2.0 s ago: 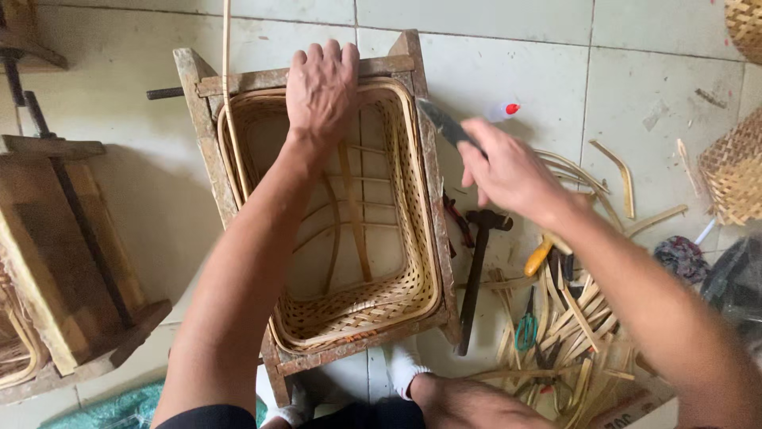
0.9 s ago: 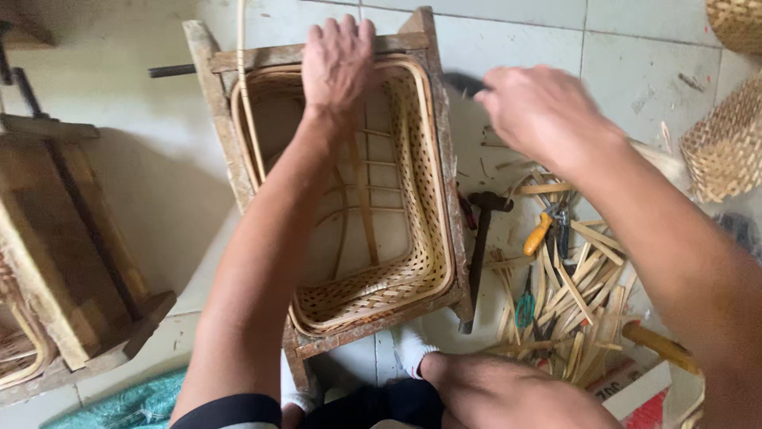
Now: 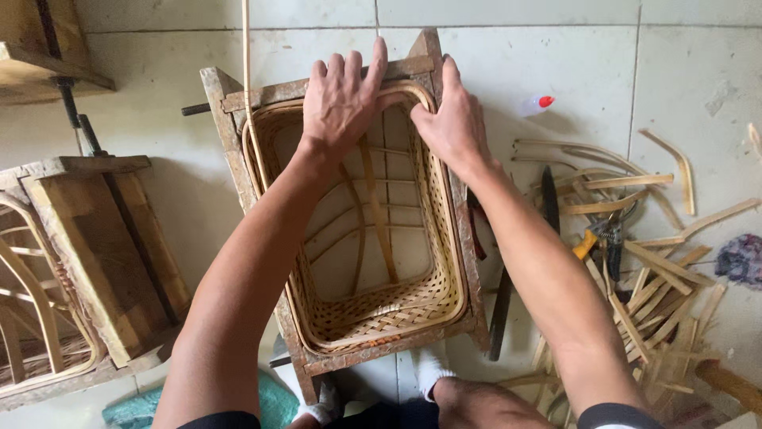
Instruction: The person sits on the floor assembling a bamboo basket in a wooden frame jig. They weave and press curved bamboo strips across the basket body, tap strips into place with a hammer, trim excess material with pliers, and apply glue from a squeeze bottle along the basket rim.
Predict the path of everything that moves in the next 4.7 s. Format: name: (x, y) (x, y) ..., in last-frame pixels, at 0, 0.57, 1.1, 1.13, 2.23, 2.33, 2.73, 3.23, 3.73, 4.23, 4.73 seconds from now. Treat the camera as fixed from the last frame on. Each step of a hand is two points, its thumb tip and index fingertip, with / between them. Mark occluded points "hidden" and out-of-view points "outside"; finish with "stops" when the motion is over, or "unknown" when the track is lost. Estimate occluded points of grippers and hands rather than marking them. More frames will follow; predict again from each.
woven bamboo basket in wooden jig: (355, 217) (351, 220) (360, 203) (359, 200) (367, 193) (365, 189) (362, 185) (362, 181) (362, 183) (359, 187) (357, 192)
long bamboo rim strip: (252, 137) (251, 142) (266, 191) (267, 189) (253, 113) (252, 108) (248, 106) (244, 94) (242, 94) (249, 90) (329, 78)
left hand: (404, 97)/(380, 28) (400, 101)/(372, 44) (290, 125)/(236, 87) (278, 134)/(220, 96) (263, 169)/(224, 111) (261, 168)/(220, 109) (261, 173)/(210, 125) (254, 101)/(191, 69) (258, 104)/(190, 71) (253, 109)/(190, 76) (285, 93)/(293, 62)
right hand: (421, 107)/(451, 55) (412, 108)/(441, 54) (334, 310)/(329, 293) (330, 328)/(323, 308) unknown

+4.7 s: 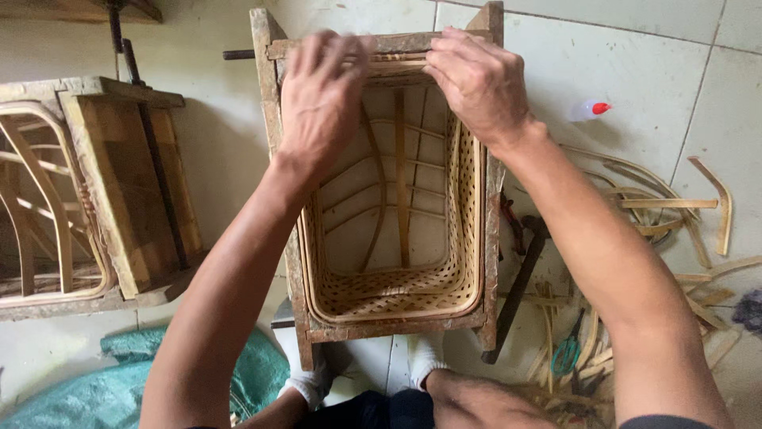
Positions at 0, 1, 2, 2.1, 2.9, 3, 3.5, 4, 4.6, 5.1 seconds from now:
woven bamboo basket in wooden jig: (393, 185) (360, 191) (385, 190) (384, 190) (386, 187) (386, 186) (389, 186) (382, 193) stops
pruning shears with yellow and black handles: hidden (639, 267) (642, 305) (515, 254) (410, 143) (410, 142) (410, 142) (636, 213) (621, 237) (621, 237)
long bamboo rim strip: (387, 62) (366, 64) (391, 68) (393, 65) (391, 72) (390, 72) (391, 73) (399, 69) (390, 75) (393, 88)
left hand: (339, 71)/(354, 40) (326, 74)/(327, 87) (359, 79)/(376, 66) (362, 81)/(377, 66) (364, 90)/(383, 68) (364, 91)/(383, 68) (367, 89)/(381, 66) (355, 79)/(393, 58) (392, 90)/(389, 78) (386, 102)/(386, 83)
right hand: (424, 61)/(424, 60) (602, 257)/(616, 249) (593, 307)/(600, 278) (491, 265)/(494, 222) (391, 172)/(402, 163) (391, 169)/(401, 159) (395, 165)/(398, 157) (566, 215)/(590, 193) (530, 174)/(531, 161) (402, 83)/(401, 87)

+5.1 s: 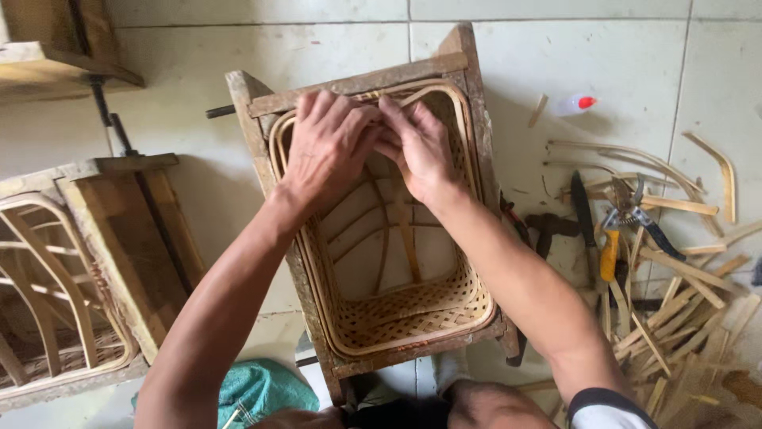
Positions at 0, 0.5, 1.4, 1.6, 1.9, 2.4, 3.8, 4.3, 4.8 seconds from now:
woven bamboo basket in wooden jig: (383, 217) (386, 219) (384, 220) (385, 218) (378, 229) (378, 234) (369, 220) stops
dark hammer: (542, 250) (542, 250) (542, 250) (542, 250) (542, 250) (542, 250) (542, 250) (538, 284) (599, 334)
long bamboo rim strip: (381, 113) (383, 122) (392, 118) (392, 115) (368, 133) (362, 135) (356, 134) stops
left hand: (376, 129)/(373, 112) (376, 139)/(382, 125) (386, 132)/(376, 125) (387, 122)/(377, 122) (365, 144)/(359, 139) (355, 151)/(346, 145) (346, 151)/(338, 151) (349, 149)/(335, 149) unknown
right hand: (389, 107)/(388, 109) (391, 114)/(393, 111) (420, 123)/(430, 112) (455, 115)/(476, 101) (432, 132)/(449, 97) (428, 80)/(407, 78) (495, 302)/(503, 308) (535, 250)/(551, 250) (582, 315)/(572, 311)

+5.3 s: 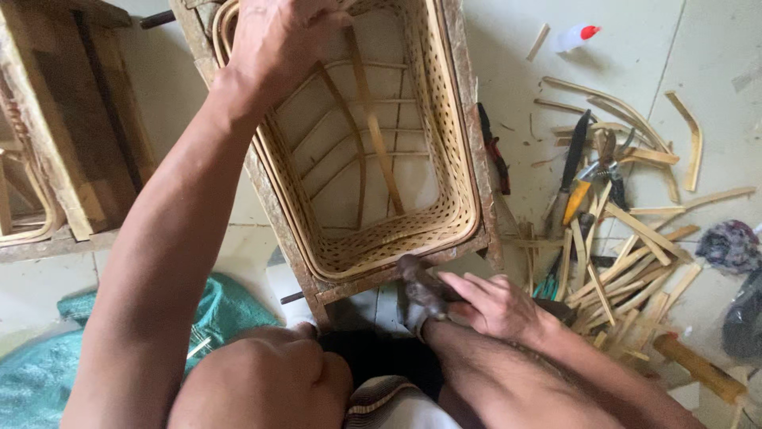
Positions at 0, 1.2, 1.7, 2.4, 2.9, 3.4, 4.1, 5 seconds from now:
woven bamboo basket in wooden jig: (351, 125) (352, 127) (352, 126) (353, 125) (359, 132) (362, 132) (356, 134) (365, 138)
dark hammer: (476, 316) (517, 228) (408, 268) (485, 204) (497, 47) (516, 295) (484, 299) (484, 299)
long bamboo rim strip: (348, 6) (353, 5) (351, 4) (349, 2) outside outside outside (359, 5)
right hand: (455, 305)/(448, 273) (484, 235)/(492, 222) (392, 267)/(388, 244) (461, 206)/(461, 200) (481, 24)/(478, 35) (517, 289)/(527, 282) (456, 213)/(446, 203) (233, 54)/(279, 1)

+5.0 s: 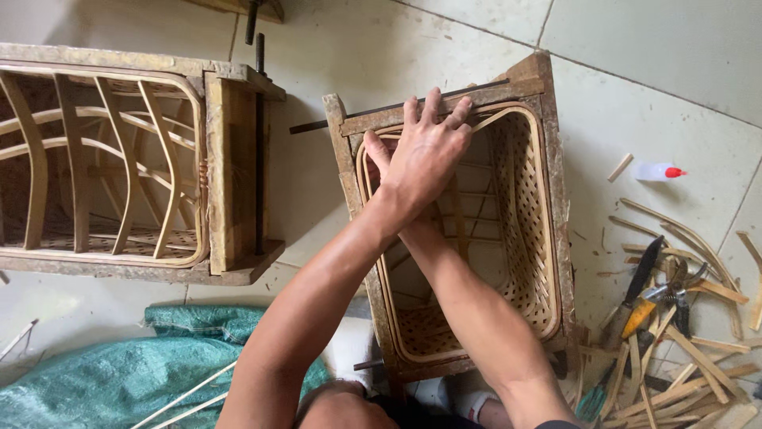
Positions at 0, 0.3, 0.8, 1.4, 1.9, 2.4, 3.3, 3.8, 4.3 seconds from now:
woven bamboo basket in wooden jig: (458, 232) (457, 236) (449, 237) (443, 233) (442, 237) (447, 237) (425, 224) (412, 224) (443, 232)
long bamboo rim strip: (479, 125) (469, 129) (457, 133) (444, 132) (446, 130) (452, 129) (435, 113) (423, 108) (446, 124)
curved bamboo rib strip: (681, 229) (681, 229) (681, 229) (681, 229) (681, 229) (681, 229) (691, 246) (696, 256) (760, 258)
left hand: (447, 148)/(454, 134) (442, 147)/(454, 131) (446, 146)/(440, 136) (437, 141)/(438, 133) (431, 140)/(433, 114) (442, 139)/(447, 113) (400, 131)/(409, 109) (398, 126)/(400, 103) (429, 130)/(434, 107)
right hand: (361, 140)/(409, 107) (376, 187)/(404, 149) (364, 234)/(354, 216) (361, 231)/(351, 227) (530, 209)/(495, 193) (532, 218)/(497, 193) (722, 331)/(713, 307) (663, 269)/(668, 260) (743, 226)/(758, 215)

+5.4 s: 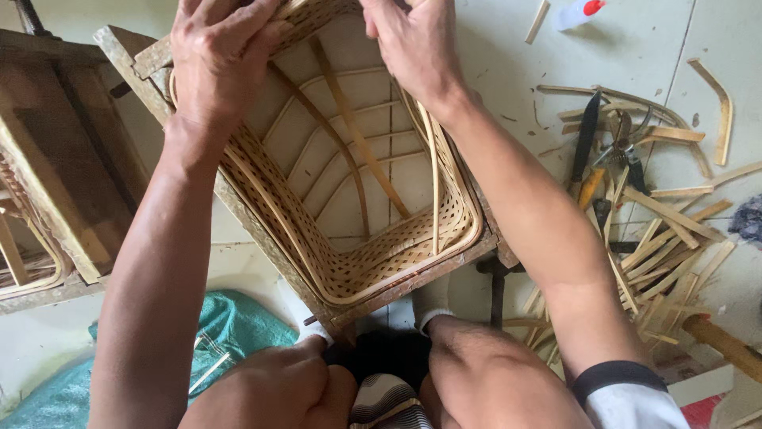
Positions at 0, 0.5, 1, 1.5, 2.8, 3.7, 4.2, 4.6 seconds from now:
woven bamboo basket in wooden jig: (333, 141) (332, 143) (337, 143) (339, 144) (333, 147) (327, 150) (364, 177) (371, 176)
dark hammer: (498, 292) (498, 292) (498, 292) (498, 292) (498, 292) (566, 291) (397, 239) (263, 257)
long bamboo rim strip: (289, 10) (294, 3) outside outside (249, 32) (204, 56) (230, 107) (229, 114)
curved bamboo rib strip: (426, 119) (417, 116) (412, 121) (414, 129) (415, 142) (402, 135) stops
left hand: (276, 30)/(275, 1) (280, 27)/outside (251, 36)/outside (262, 31)/outside (264, 62)/outside (211, 93)/(167, 95) (229, 167)/(192, 158) (229, 171)/(191, 164)
right hand: outside/(365, 18) (329, 4)/outside (315, 34)/(302, 5) (308, 46)/(297, 21) (340, 102)/(336, 53) (550, 274)/(548, 277) (408, 145)/(367, 163) (305, 175)/(265, 188)

